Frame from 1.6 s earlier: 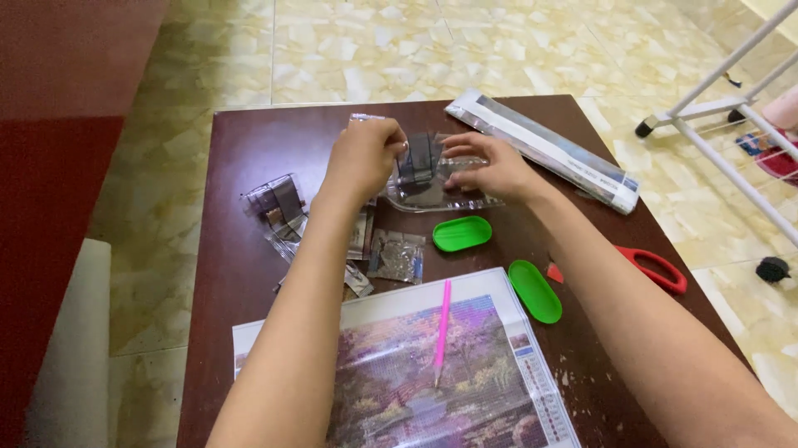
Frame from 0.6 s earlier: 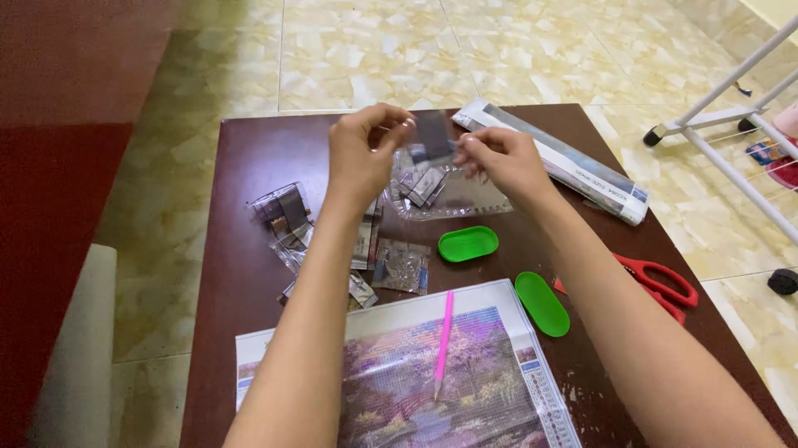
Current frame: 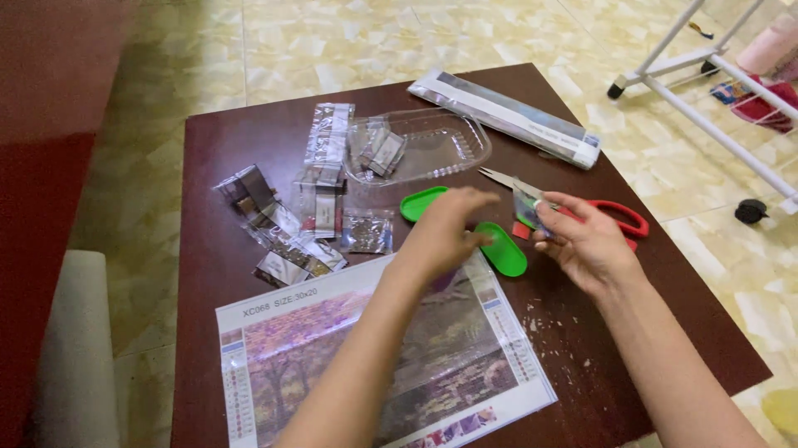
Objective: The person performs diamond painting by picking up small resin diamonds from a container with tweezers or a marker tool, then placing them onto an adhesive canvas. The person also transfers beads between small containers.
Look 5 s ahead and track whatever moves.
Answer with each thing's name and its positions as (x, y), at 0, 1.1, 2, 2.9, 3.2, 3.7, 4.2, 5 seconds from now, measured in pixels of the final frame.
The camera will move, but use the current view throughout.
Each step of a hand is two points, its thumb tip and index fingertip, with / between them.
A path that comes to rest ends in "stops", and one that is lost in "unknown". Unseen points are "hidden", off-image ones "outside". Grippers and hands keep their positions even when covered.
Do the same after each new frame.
small bag of blue beads: (530, 212) (517, 232) (518, 227) (378, 151) (378, 150) (366, 146) (369, 161) (377, 185)
clear plastic container: (416, 147) (416, 147) (416, 147) (416, 147) (416, 147) (416, 147) (402, 154) (421, 155)
left hand: (486, 246)/(499, 200) (499, 237)/(498, 229) (498, 218)/(501, 211) (365, 153)/(363, 131) (360, 154)/(359, 133) (357, 157)/(338, 105) (358, 172)/(343, 126) (374, 216)/(353, 175)
right hand: (544, 208)/(549, 195) (523, 235)/(542, 201) (529, 229)/(548, 206) (439, 133)/(440, 137) (401, 157)/(403, 143) (382, 130)/(379, 122) (377, 159)/(369, 121) (391, 206)/(385, 161)

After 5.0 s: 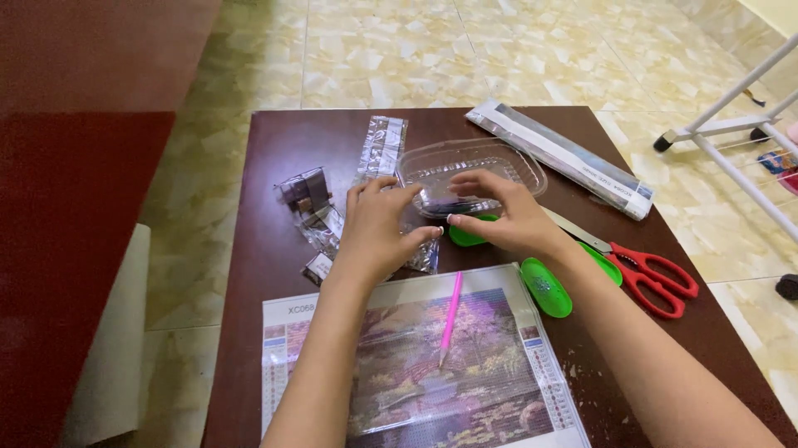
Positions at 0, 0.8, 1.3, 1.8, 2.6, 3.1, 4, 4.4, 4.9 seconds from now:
small bag of blue beads: (439, 203) (465, 224) stops
green oval bead tray: (546, 287) (546, 287) (546, 287) (546, 287) (558, 268) (550, 284) (541, 296) (516, 331) (509, 333)
pink applicator pen: (451, 317) (451, 317) (445, 328) (450, 341) (582, 248) (580, 265) (574, 281) (546, 307) (535, 308)
left hand: (433, 233)/(416, 190) (409, 359)/(404, 317) (416, 390)/(405, 340) (412, 386)/(406, 343) (383, 327)/(362, 293) (380, 328)/(365, 296) (376, 307)/(379, 303) stops
right hand: (453, 225)/(451, 181) (486, 368)/(474, 337) (471, 367)/(465, 366) (460, 372)/(483, 373) (549, 276)/(582, 279) (544, 293)/(574, 289) (528, 310)/(563, 295) (504, 347)/(534, 321) (502, 349)/(526, 322)

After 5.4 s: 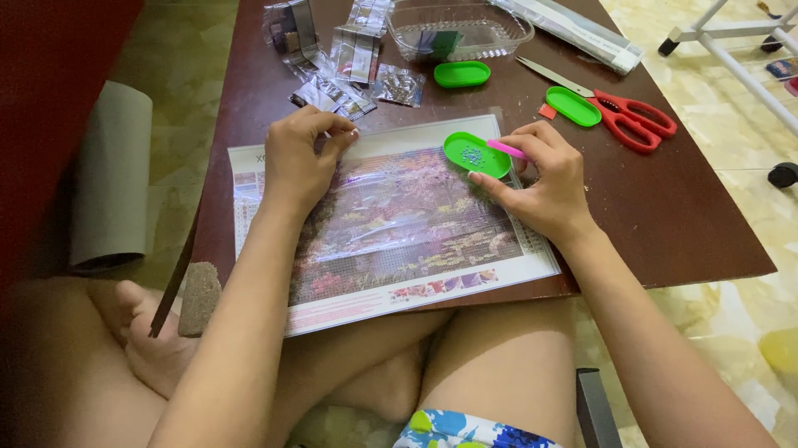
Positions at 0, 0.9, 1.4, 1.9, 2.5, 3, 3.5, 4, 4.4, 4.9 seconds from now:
green oval bead tray: (478, 156) (520, 129) (510, 129) (453, 151) (468, 158) (404, 204) (386, 207) (383, 205) (371, 201) (378, 199)
pink applicator pen: (507, 149) (565, 139) (557, 136) (502, 145) (518, 152) (445, 186) (426, 191) (422, 186) (415, 187) (446, 139)
left hand: (350, 138)/(353, 131) (361, 178)/(362, 178) (368, 211)/(369, 210) (364, 218)/(367, 216) (363, 220)/(364, 219) (365, 232)/(348, 228) (390, 240)/(363, 186) (374, 241)/(346, 186) (388, 231)/(362, 188) (386, 223)/(369, 185)
right hand: (473, 173)/(495, 146) (507, 145)/(541, 126) (501, 150)/(532, 127) (456, 177)/(473, 143) (470, 182)/(488, 147) (418, 227)/(418, 187) (407, 229)/(397, 187) (400, 227)/(397, 185) (392, 226)/(383, 181) (427, 141)/(417, 166)

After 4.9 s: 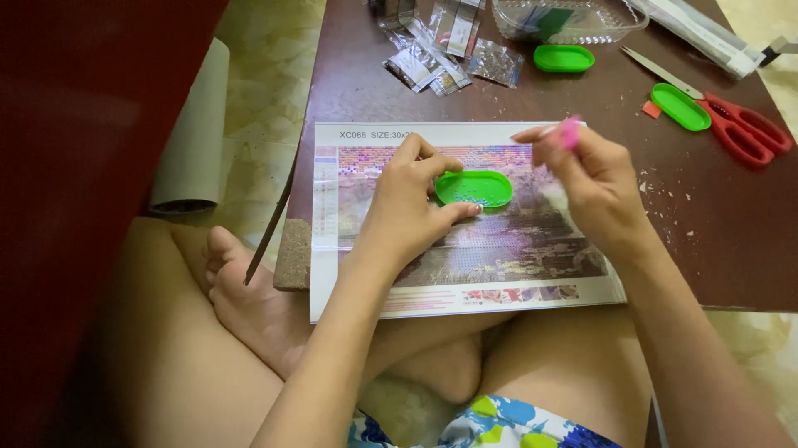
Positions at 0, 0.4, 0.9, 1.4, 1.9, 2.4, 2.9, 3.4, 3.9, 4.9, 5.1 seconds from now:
green oval bead tray: (474, 189) (471, 189) (468, 189) (466, 190) (456, 190) (456, 189) (456, 189) (457, 190) (450, 189) (466, 162) (456, 146)
pink applicator pen: (567, 134) (533, 154) (529, 159) (528, 119) (487, 115) (488, 114) (487, 115) (489, 113) (478, 162) (606, 142) (617, 140)
left hand: (474, 214)/(461, 173) (472, 213)/(458, 172) (470, 214)/(456, 173) (470, 213)/(456, 173) (466, 212)/(456, 174) (469, 213)/(455, 175) (469, 210)/(456, 175) (473, 213)/(457, 175) (470, 206)/(455, 184) (463, 182)/(449, 147) (455, 170)/(438, 133)
right hand: (547, 135)/(525, 160) (503, 146)/(497, 163) (499, 148)/(493, 173) (496, 102)/(486, 131) (462, 106)/(457, 127) (464, 103)/(458, 127) (459, 104)/(456, 129) (461, 101)/(455, 119) (448, 145)/(451, 162) (589, 120)/(561, 122) (599, 116)/(570, 116)

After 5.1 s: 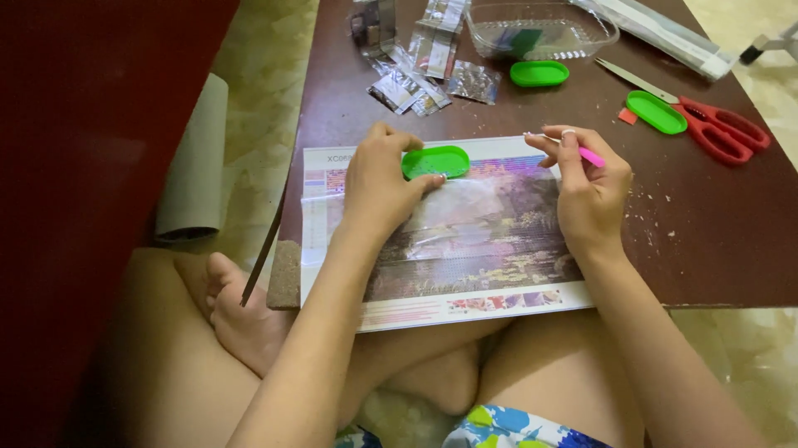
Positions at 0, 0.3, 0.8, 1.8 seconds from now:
green oval bead tray: (435, 163) (440, 169) (409, 183) (409, 183)
pink applicator pen: (585, 153) (661, 150) (644, 159) (685, 116)
left hand: (437, 185)/(419, 151) (449, 172)/(429, 140) (498, 180)/(489, 155) (524, 187)/(505, 163)
right hand: (566, 131)/(540, 132) (629, 136)/(634, 120) (613, 163)/(618, 144) (624, 161)/(641, 126)

